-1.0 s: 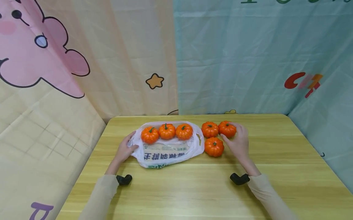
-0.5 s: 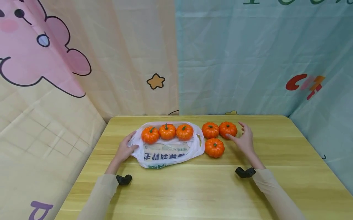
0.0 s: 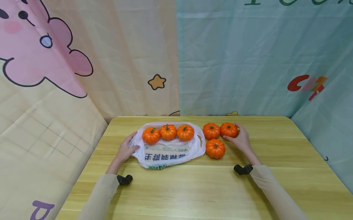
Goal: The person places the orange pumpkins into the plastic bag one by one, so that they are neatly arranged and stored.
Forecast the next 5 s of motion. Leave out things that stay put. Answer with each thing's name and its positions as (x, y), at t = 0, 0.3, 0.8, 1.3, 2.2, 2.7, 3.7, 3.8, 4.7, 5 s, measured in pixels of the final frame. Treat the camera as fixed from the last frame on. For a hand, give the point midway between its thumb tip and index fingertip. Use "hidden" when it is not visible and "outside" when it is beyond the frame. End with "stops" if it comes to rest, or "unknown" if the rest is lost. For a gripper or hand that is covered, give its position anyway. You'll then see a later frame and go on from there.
small orange pumpkin: (229, 130) (229, 130) (230, 131) (231, 127) (207, 126) (190, 131) (165, 141) (163, 142) (153, 150) (150, 152)
right hand: (230, 130) (229, 130) (231, 131) (231, 127) (207, 127) (189, 132) (163, 142) (162, 143) (150, 151) (148, 152)

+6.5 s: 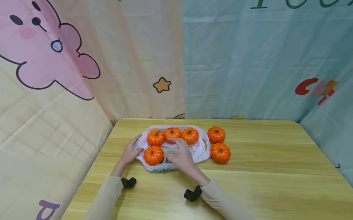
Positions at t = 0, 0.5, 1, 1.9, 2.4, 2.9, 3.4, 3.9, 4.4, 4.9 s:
small orange pumpkin: (220, 153) (220, 153) (220, 153) (221, 152) (221, 152) (221, 152) (222, 148) (211, 146) (194, 147) (181, 148)
right hand: (165, 148) (182, 143) (200, 143) (217, 148) (218, 150) (218, 151) (219, 147) (208, 144) (191, 147) (178, 149)

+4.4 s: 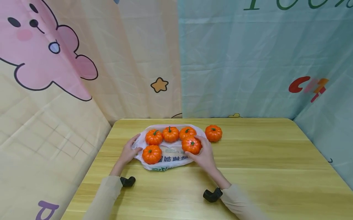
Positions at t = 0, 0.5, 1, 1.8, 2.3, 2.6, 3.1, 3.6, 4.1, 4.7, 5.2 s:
small orange pumpkin: (191, 145) (179, 147) (173, 150) (171, 152) stops
right hand: (189, 145) (176, 147) (169, 150) (167, 152) (168, 153) (172, 153) (172, 153) (176, 150) (190, 146) (209, 139) (214, 133)

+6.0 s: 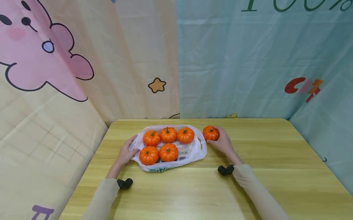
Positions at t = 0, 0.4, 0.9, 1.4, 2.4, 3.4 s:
small orange pumpkin: (211, 134) (211, 133) (212, 133) (209, 132) (191, 144) (188, 150)
right hand: (210, 134) (210, 134) (210, 133) (207, 133) (190, 146) (186, 152)

